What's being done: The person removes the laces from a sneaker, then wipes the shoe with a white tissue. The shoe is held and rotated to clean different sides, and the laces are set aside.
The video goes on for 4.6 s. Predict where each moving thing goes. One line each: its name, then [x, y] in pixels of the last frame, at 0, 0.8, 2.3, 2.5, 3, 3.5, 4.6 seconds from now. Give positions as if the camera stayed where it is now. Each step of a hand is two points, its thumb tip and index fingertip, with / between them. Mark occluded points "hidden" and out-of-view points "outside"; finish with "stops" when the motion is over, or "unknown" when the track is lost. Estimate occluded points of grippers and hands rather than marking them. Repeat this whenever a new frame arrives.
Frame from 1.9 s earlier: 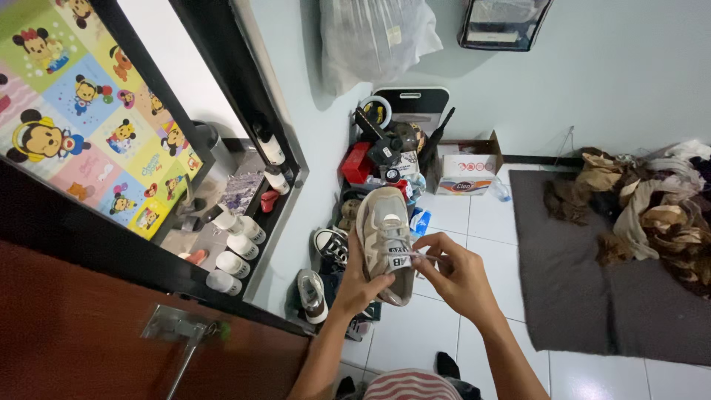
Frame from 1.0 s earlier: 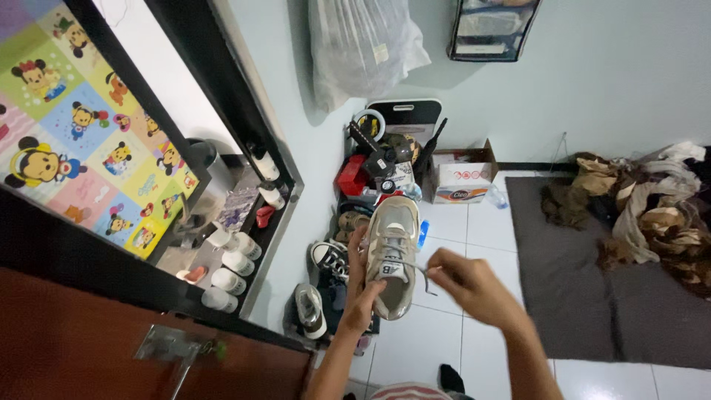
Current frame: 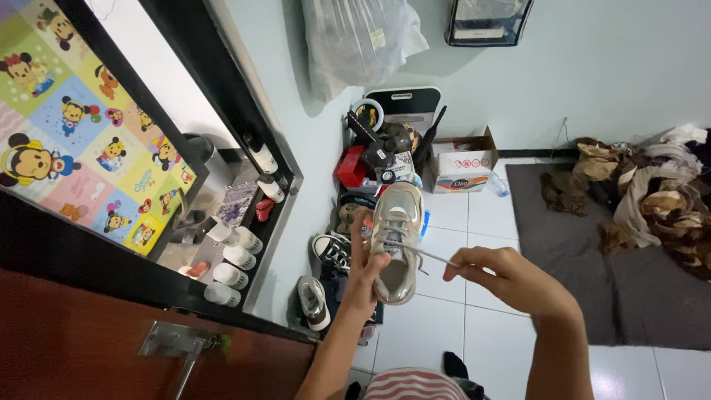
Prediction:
beige and grey sneaker: [396, 242] [396, 251] [393, 254] [393, 256] [390, 255] [387, 249] [348, 234]
left hand: [386, 260]/[358, 214] [396, 272]/[363, 221] [398, 278]/[364, 225] [398, 278]/[363, 224] [402, 276]/[364, 224] [398, 278]/[360, 225] [359, 253]/[316, 215]
right hand: [457, 270]/[448, 272] [430, 261]/[432, 255] [420, 271]/[426, 267] [418, 275]/[422, 272] [424, 267]/[427, 266] [417, 274]/[411, 259] [407, 316]/[413, 316]

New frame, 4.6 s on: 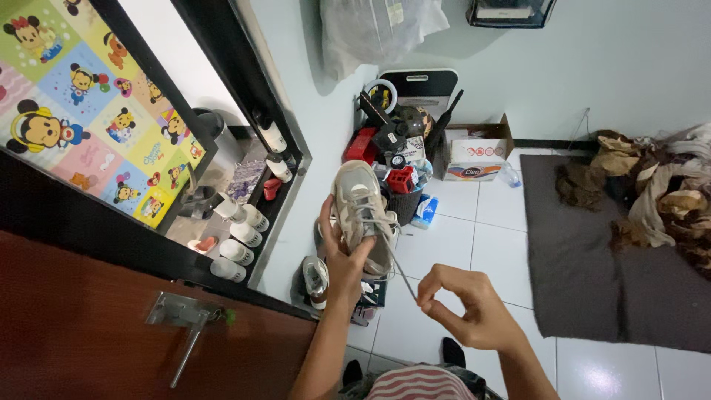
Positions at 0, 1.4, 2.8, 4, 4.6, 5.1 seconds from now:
beige and grey sneaker: [362, 218] [339, 220] [375, 229] [340, 211] [399, 229] [416, 227]
left hand: [373, 238]/[329, 197] [367, 235]/[322, 210] [405, 253]/[347, 218] [347, 233]/[326, 205] [424, 265]/[373, 208] [417, 262]/[379, 193]
right hand: [419, 306]/[426, 306] [421, 282]/[416, 274] [424, 243]/[423, 235] [461, 262]/[460, 254] [421, 255]/[428, 230] [437, 257]/[444, 231]

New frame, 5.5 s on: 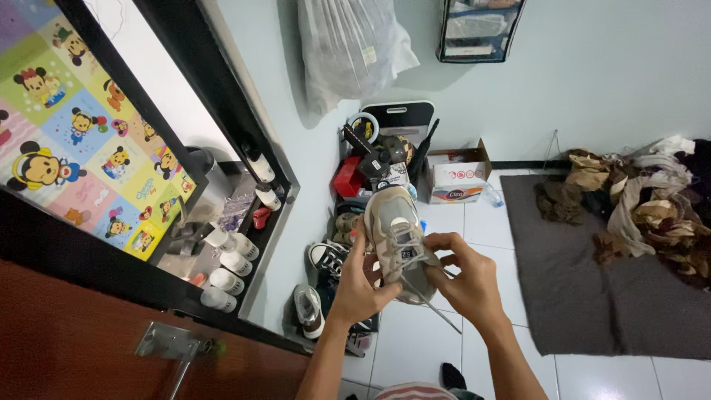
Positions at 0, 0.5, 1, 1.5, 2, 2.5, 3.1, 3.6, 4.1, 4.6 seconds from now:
beige and grey sneaker: [399, 243] [382, 252] [359, 252] [366, 277] [411, 291] [389, 289] [381, 288] [389, 303] [385, 275] [388, 261]
left hand: [396, 284]/[365, 217] [394, 272]/[350, 223] [378, 268]/[323, 236] [382, 283]/[341, 256] [409, 289]/[386, 255] [385, 256]/[386, 252] [383, 261]/[387, 251] [384, 265]/[386, 257] [375, 229]/[382, 225] [385, 230]/[388, 219]
right hand: [429, 270]/[429, 243] [403, 282]/[414, 262] [399, 281]/[397, 271] [408, 266]/[406, 262] [411, 263]/[411, 255] [402, 250]/[397, 246] [388, 248]/[394, 241] [383, 249]/[391, 238] [395, 235]/[399, 227] [395, 242]/[402, 232]

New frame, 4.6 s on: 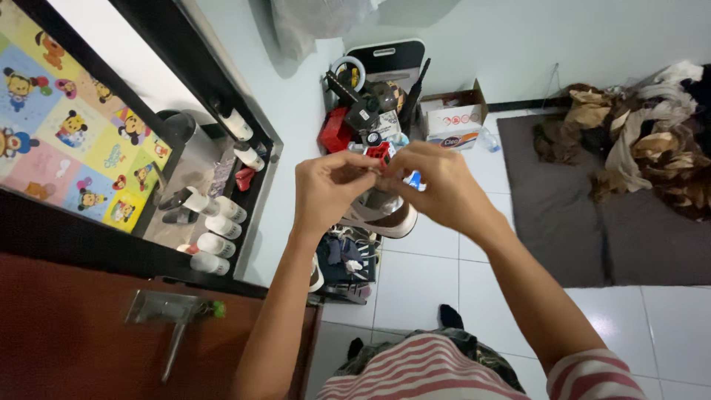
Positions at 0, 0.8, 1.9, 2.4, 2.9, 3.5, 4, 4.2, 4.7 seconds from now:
beige and grey sneaker: [378, 206] [372, 224] [369, 242] [377, 246] [378, 242] [375, 248] [373, 242] [375, 236] [365, 233]
left hand: [373, 173]/[376, 161] [371, 198]/[371, 193] [328, 219]/[328, 216] [362, 214]/[361, 199] [379, 217]/[377, 207] [378, 214]/[381, 205] [354, 201]/[358, 196] [340, 199]/[344, 194] [350, 204]/[353, 198]
right hand: [384, 184]/[390, 173] [382, 210]/[384, 201] [397, 205]/[402, 207] [381, 210]/[384, 201] [381, 205]/[384, 198] [384, 201]/[387, 194] [397, 198]/[405, 195] [403, 204]/[407, 202] [399, 198]/[405, 193]

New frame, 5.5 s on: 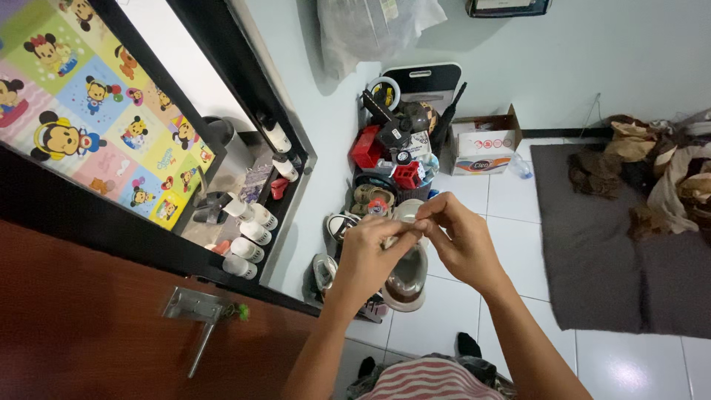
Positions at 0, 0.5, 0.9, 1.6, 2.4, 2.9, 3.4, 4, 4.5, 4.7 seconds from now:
beige and grey sneaker: [407, 258] [415, 252] [412, 244] [412, 254] [419, 256] [433, 247] [420, 232] [428, 233] [421, 245] [411, 243]
left hand: [416, 237]/[416, 228] [409, 232]/[413, 219] [412, 237]/[413, 220] [410, 230]/[402, 221] [395, 231]/[395, 227] [426, 267]/[416, 227] [428, 267]/[399, 211] [433, 267]/[403, 214] [429, 264]/[407, 228] [421, 263]/[392, 223]
right hand: [419, 225]/[423, 218] [434, 223]/[446, 219] [430, 235]/[432, 222] [421, 237]/[418, 234] [431, 236]/[431, 227] [429, 235]/[429, 228] [438, 255]/[444, 249] [444, 244]/[448, 221] [437, 260]/[439, 239] [429, 254]/[431, 240]

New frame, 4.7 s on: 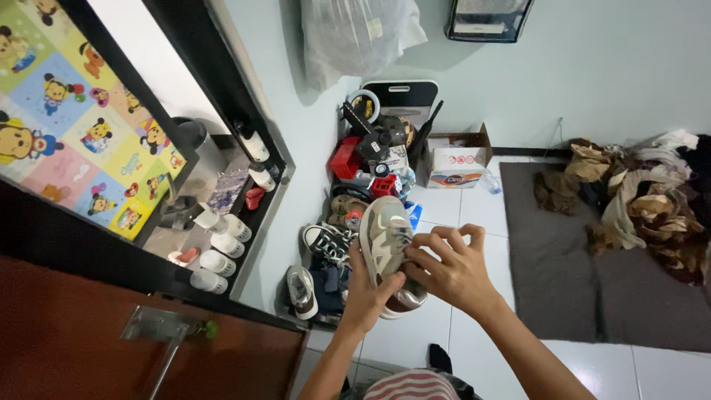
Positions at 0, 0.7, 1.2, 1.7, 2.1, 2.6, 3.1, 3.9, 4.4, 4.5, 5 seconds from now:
beige and grey sneaker: [390, 254] [400, 247] [404, 247] [400, 248] [402, 248] [412, 238] [416, 235] [405, 267] [386, 231] [386, 243] [309, 250]
left hand: [400, 276]/[371, 234] [411, 285]/[361, 217] [412, 287]/[368, 214] [409, 286]/[365, 217] [403, 285]/[368, 215] [397, 254]/[394, 214] [388, 258]/[388, 225] [398, 270]/[394, 241] [382, 278]/[357, 227] [358, 273]/[387, 245] [310, 276]/[290, 252]
right hand: [408, 266]/[410, 252] [434, 258]/[433, 254] [439, 265]/[441, 256] [426, 270]/[429, 263] [425, 273]/[424, 264] [415, 259]/[435, 225] [436, 268]/[438, 233] [417, 257]/[418, 247] [421, 241]/[423, 236] [418, 243]/[422, 235] [393, 250]/[401, 232]

